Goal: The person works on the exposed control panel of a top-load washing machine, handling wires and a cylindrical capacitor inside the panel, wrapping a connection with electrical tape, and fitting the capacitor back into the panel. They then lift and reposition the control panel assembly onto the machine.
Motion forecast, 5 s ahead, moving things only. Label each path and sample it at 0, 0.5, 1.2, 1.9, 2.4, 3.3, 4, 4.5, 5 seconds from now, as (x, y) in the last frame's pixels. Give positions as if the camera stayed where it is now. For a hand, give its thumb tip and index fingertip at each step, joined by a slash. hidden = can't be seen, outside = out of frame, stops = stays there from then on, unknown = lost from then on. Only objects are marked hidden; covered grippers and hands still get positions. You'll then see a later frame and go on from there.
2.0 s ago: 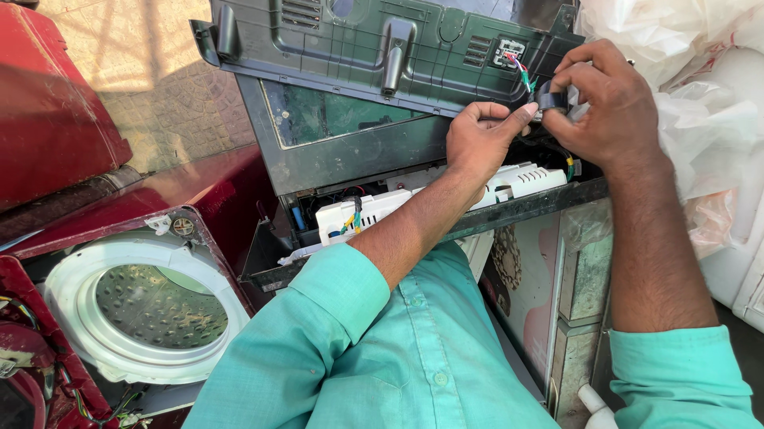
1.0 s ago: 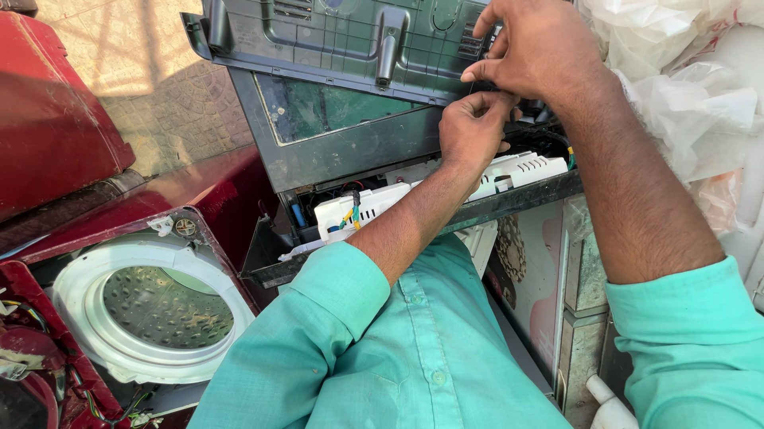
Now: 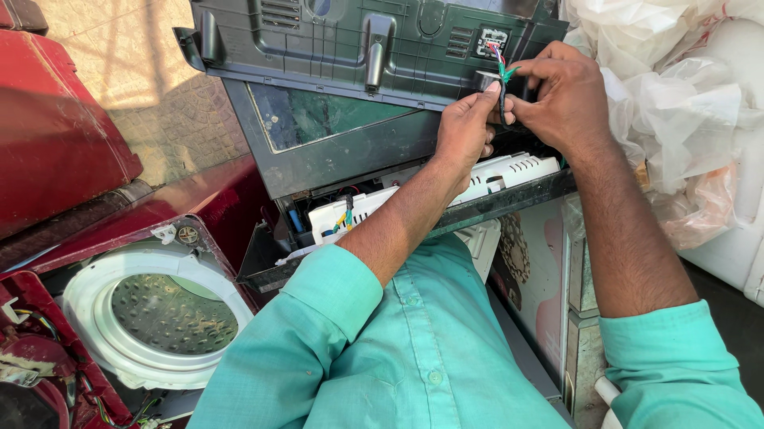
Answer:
black electrical tape roll: (487, 82) (529, 85) (482, 66) (473, 94) (541, 60) hidden (516, 80) (516, 80) (545, 129)
black taped wire harness: (503, 95) (505, 86) (501, 95) (506, 77) (509, 81) (507, 107) (501, 70) (499, 61) (500, 71)
left hand: (499, 83)/(510, 106) (498, 96)/(499, 92) (498, 86)/(506, 101) (507, 92)/(481, 85) (505, 97)/(503, 90) (501, 89)/(517, 107) (504, 88)/(496, 105) (498, 72)/(493, 88) (499, 76)/(500, 88)
right hand: (501, 103)/(510, 74) (520, 99)/(529, 83) (481, 45)/(500, 28) (515, 94)/(530, 81) (521, 70)/(540, 57) (519, 112)/(520, 79) (515, 88)/(533, 79) (504, 89)/(527, 90) (507, 78)/(514, 100)

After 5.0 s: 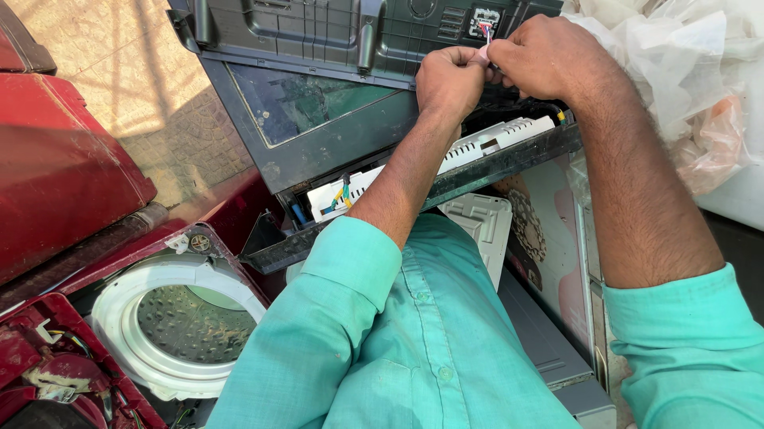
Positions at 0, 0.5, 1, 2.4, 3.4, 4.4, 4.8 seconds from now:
black electrical tape roll: (542, 96) (589, 156) (656, 242) (513, 242) (521, 260) (479, 367) (481, 388)
black taped wire harness: (487, 42) (481, 28) (471, 71) (479, 64) stops
left hand: (489, 50)/(491, 62) (492, 31)/(473, 60) (461, 34)/(476, 46) (421, 16)/(424, 15) (328, 233)/(328, 194) (354, 192)/(366, 193) (355, 179)/(357, 180)
right hand: (497, 51)/(507, 73) (495, 57)/(503, 75) (689, 230)/(619, 247) (513, 234)/(494, 218) (494, 259)/(521, 225) (455, 355)/(474, 338) (454, 368)/(475, 357)

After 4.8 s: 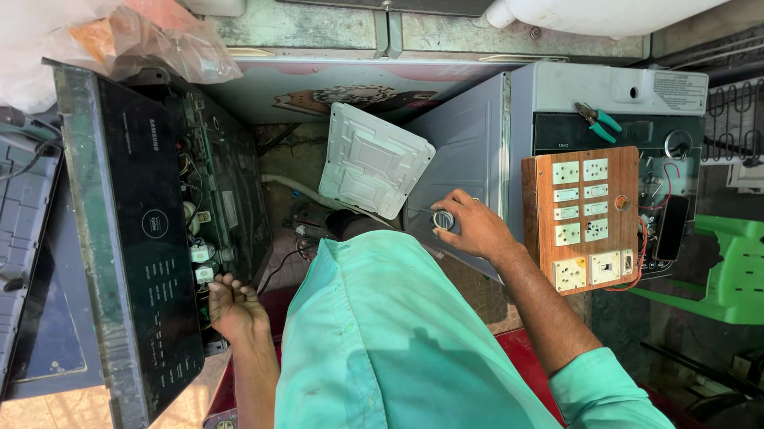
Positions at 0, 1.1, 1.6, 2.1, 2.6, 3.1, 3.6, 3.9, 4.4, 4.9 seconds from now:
black electrical tape roll: (443, 220) hidden (555, 146) hidden hidden hidden hidden hidden hidden hidden
black Samsung control panel: (137, 244) (137, 244) (137, 244) (137, 244) (142, 247) (137, 297) (152, 328) (165, 315) (169, 280) (156, 287)
left hand: (207, 278)/(215, 274) (216, 273)/(226, 273) (232, 285)/(226, 265) (220, 383)/(179, 416) (191, 391)/(162, 409) outside outside outside/(186, 428) outside outside
right hand: (435, 233)/(434, 206) (556, 90)/(584, 59) (430, 133)/(420, 117) (185, 91)/(161, 52) (140, 94)/(126, 68) (130, 116)/(99, 79) (171, 198)/(129, 140) (178, 223)/(129, 146) (223, 97)/(209, 86) (194, 113)/(178, 88)

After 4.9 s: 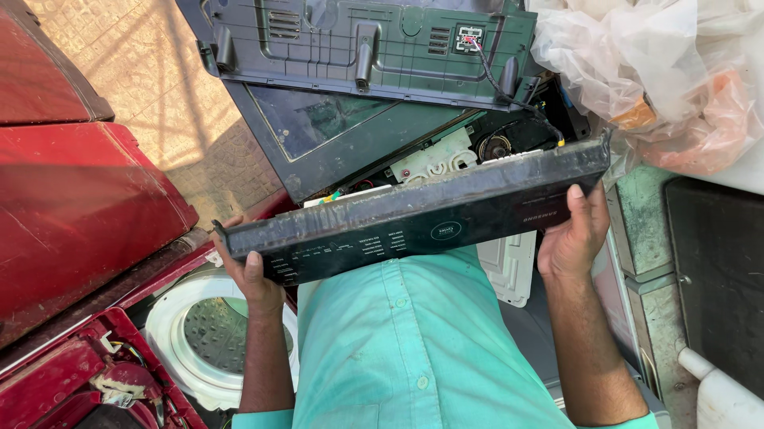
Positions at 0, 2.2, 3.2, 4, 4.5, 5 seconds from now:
black Samsung control panel: (415, 218) (359, 146) (400, 101) (407, 87) (346, 107) (346, 107)
dark gray plastic cover panel: (368, 48) outside (651, 188) (478, 74) outside hidden
left hand: (250, 255)/(230, 217) (259, 220)/(255, 192) (295, 139)/(305, 94) (299, 162)/(264, 101) (295, 307)/(262, 295) (346, 335)/(330, 328)
right hand: (573, 190)/(581, 157) outside (639, 198)/(672, 192) unknown

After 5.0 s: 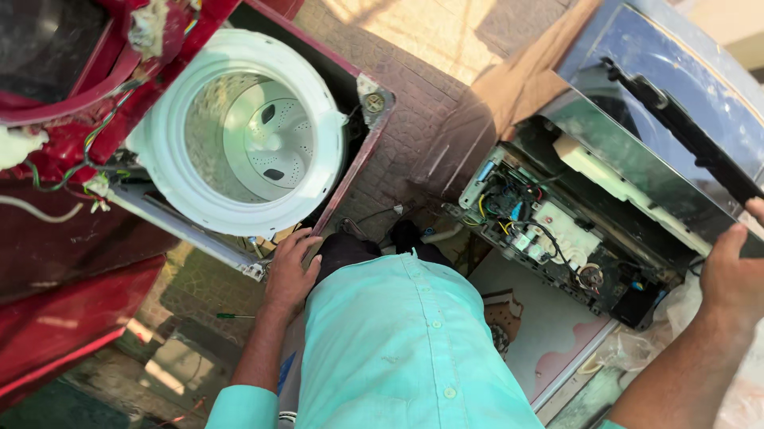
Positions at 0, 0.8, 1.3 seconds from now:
left hand: (318, 261)/(317, 241) (231, 406)/(223, 402) outside

